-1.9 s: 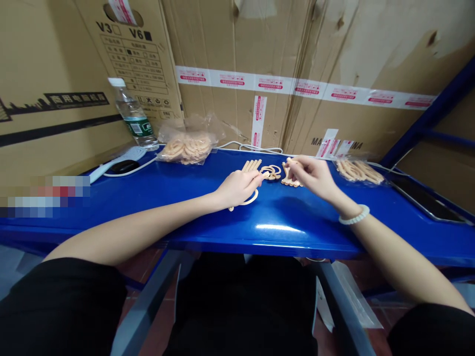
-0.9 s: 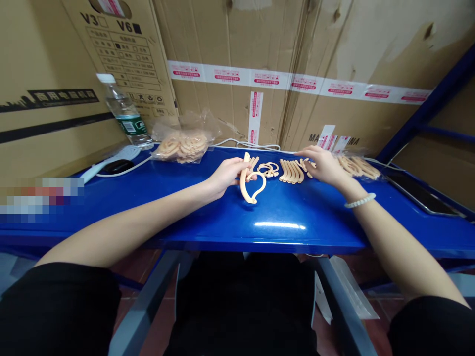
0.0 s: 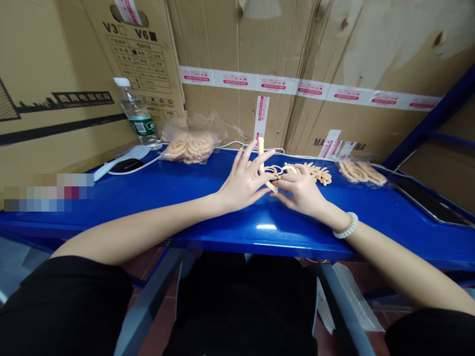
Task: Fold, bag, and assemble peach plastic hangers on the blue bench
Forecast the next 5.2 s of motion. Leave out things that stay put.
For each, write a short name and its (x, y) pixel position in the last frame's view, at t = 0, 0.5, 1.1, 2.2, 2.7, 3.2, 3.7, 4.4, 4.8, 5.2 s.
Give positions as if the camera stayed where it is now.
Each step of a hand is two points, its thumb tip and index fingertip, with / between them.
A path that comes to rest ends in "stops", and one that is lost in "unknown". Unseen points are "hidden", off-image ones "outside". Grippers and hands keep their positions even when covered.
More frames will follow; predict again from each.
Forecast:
peach plastic hanger arm: (261, 160) (250, 171) (246, 158) hidden hidden hidden hidden hidden hidden hidden
pile of small peach clips: (318, 174) (318, 174) (318, 174) (318, 174) (318, 174) (318, 174) (318, 174) (311, 167) stops
left hand: (270, 186)/(273, 179) (264, 193)/(264, 198) (261, 183)/(261, 191) (252, 185)/(250, 178) (269, 206)/(264, 178) (270, 204)/(261, 178) (265, 191)/(257, 171) (265, 184)/(274, 169) (274, 179)/(280, 178) (277, 173)/(281, 171)
right hand: (272, 191)/(272, 189) (265, 203)/(272, 200) (270, 192)/(271, 193) (290, 167)/(284, 164) (290, 188)/(285, 176) (284, 197)/(278, 179) (283, 191)/(281, 174) (309, 177)/(303, 169) (307, 171)/(302, 164) (307, 172)/(302, 165)

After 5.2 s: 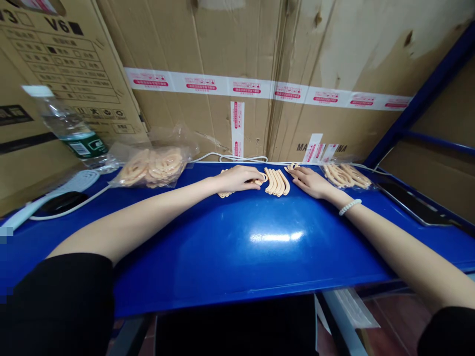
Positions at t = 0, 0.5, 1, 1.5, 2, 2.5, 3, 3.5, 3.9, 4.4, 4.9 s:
peach plastic hanger arm: hidden hidden hidden hidden hidden hidden hidden (219, 179) (218, 180) (233, 179) (236, 190)
peach plastic hanger hook: hidden hidden hidden hidden hidden hidden hidden (258, 178) (268, 169) (261, 183) (261, 178)
pile of small peach clips: (296, 172) (295, 172) (297, 175) (301, 180) (301, 186) stops
left hand: (260, 186)/(264, 182) (232, 194)/(238, 181) (229, 191)/(229, 181) (227, 189)/(228, 180) (215, 187)/(225, 180) (216, 188)/(225, 182) (216, 188)/(225, 182) (216, 188)/(223, 185) (221, 191)/(223, 190) (237, 191)/(240, 191) (246, 207)/(240, 183)
right hand: (292, 179)/(286, 170) (293, 177)/(291, 168) (293, 175)/(294, 170) (308, 164)/(309, 166) (318, 159)/(318, 164) (312, 165)/(312, 167) (288, 169)/(284, 167) (257, 181)/(257, 180) (266, 167)/(269, 166) (263, 177)/(260, 181) (254, 202)/(260, 188)

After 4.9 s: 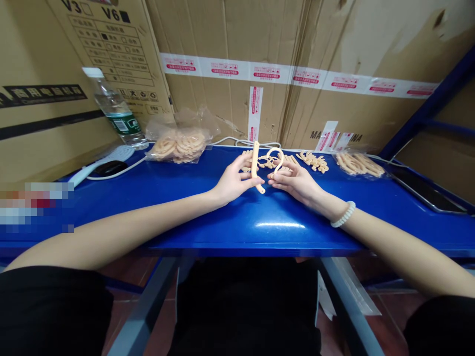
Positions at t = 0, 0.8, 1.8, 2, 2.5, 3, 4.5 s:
peach plastic hanger arm: (255, 166) (243, 174) (246, 169) (254, 166) (243, 164) (242, 164) (247, 169)
peach plastic hanger hook: (278, 157) (276, 173) (279, 171) (275, 175) (265, 162) (261, 163) (258, 174)
left hand: (263, 181)/(259, 162) (263, 184)/(252, 184) (266, 185)/(258, 177) (268, 190)/(261, 177) (266, 183)/(255, 176) (266, 181)/(255, 175) (265, 193)/(259, 181)
right hand: (270, 177)/(276, 168) (268, 179)/(272, 177) (264, 185)/(270, 182) (262, 189)/(268, 186) (282, 167)/(281, 167) (283, 166)/(281, 168) (269, 189)/(269, 182)

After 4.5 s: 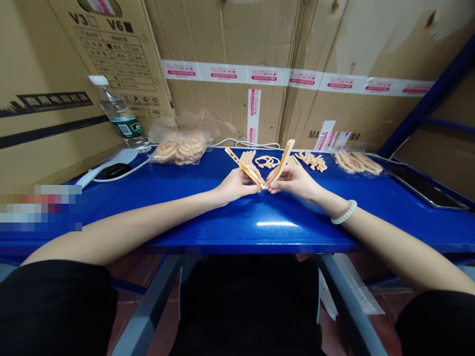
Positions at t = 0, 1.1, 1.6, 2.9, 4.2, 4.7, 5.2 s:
peach plastic hanger arm: (246, 169) (246, 168) (246, 167) (246, 166) (252, 185) (254, 176) (255, 175)
peach plastic hanger hook: (257, 173) (263, 170) (266, 169) (264, 167) (272, 173) (271, 165) (272, 165)
peach plastic hanger arm: (281, 166) (284, 168) (284, 167) (286, 165) (291, 186) (291, 178) (291, 177)
left hand: (264, 192)/(258, 180) (265, 194)/(256, 181) (264, 194)/(257, 182) (268, 186)/(257, 179) (234, 182)/(233, 183) (234, 174)/(236, 175) (236, 173)/(236, 173)
right hand: (267, 188)/(268, 181) (266, 191)/(269, 183) (264, 190)/(269, 182) (264, 186)/(270, 177) (308, 186)/(304, 186) (308, 179)/(305, 180) (308, 176)/(306, 178)

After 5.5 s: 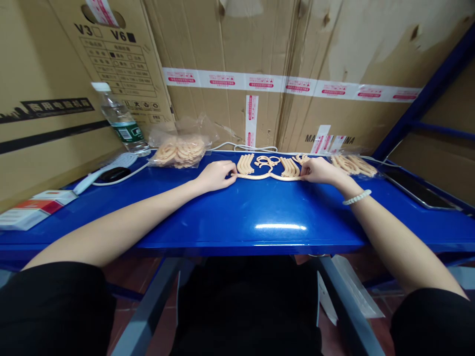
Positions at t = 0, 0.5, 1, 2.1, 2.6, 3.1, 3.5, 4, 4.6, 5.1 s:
peach plastic hanger arm: (240, 164) (240, 164) (240, 164) (240, 164) (240, 164) (240, 164) (240, 164) (240, 164) (234, 163) (225, 148)
left hand: (234, 175)/(235, 176) (235, 175)/(234, 176) (237, 172)/(235, 175) (229, 171)/(240, 171) (228, 172)/(241, 171) (228, 171)/(241, 171) (227, 172)/(242, 170) (229, 172)/(244, 170) (232, 171)/(239, 173) (233, 162)/(237, 164)
right hand: (305, 177)/(303, 179) (303, 176)/(301, 177) (305, 176)/(303, 178) (312, 179)/(306, 181) (319, 185)/(317, 187) (319, 184)/(318, 186) (317, 182)/(318, 187) (317, 180)/(318, 185) (277, 162)/(268, 159) (272, 156)/(268, 158)

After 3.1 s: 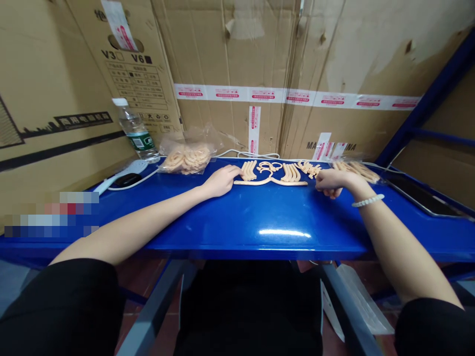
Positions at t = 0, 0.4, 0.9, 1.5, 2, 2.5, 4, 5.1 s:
peach plastic hanger arm: (243, 170) (243, 170) (242, 170) (237, 169) (228, 156) (257, 174) (241, 184) (243, 175)
peach plastic hanger hook: (276, 165) (276, 165) (276, 165) (275, 164) (272, 162) (272, 169) (272, 177) (260, 173)
left hand: (231, 177)/(243, 177) (230, 178)/(244, 176) (231, 178)/(246, 176) (235, 176)/(242, 178) (236, 168)/(240, 170) (259, 185)/(262, 186) (261, 193)/(250, 194) (266, 195)/(255, 186)
right hand: (320, 189)/(318, 192) (318, 188)/(318, 192) (317, 185)/(319, 191) (278, 168)/(270, 166) (274, 163)/(269, 164) (272, 173)/(273, 171) (264, 188)/(269, 186) (280, 166)/(278, 167)

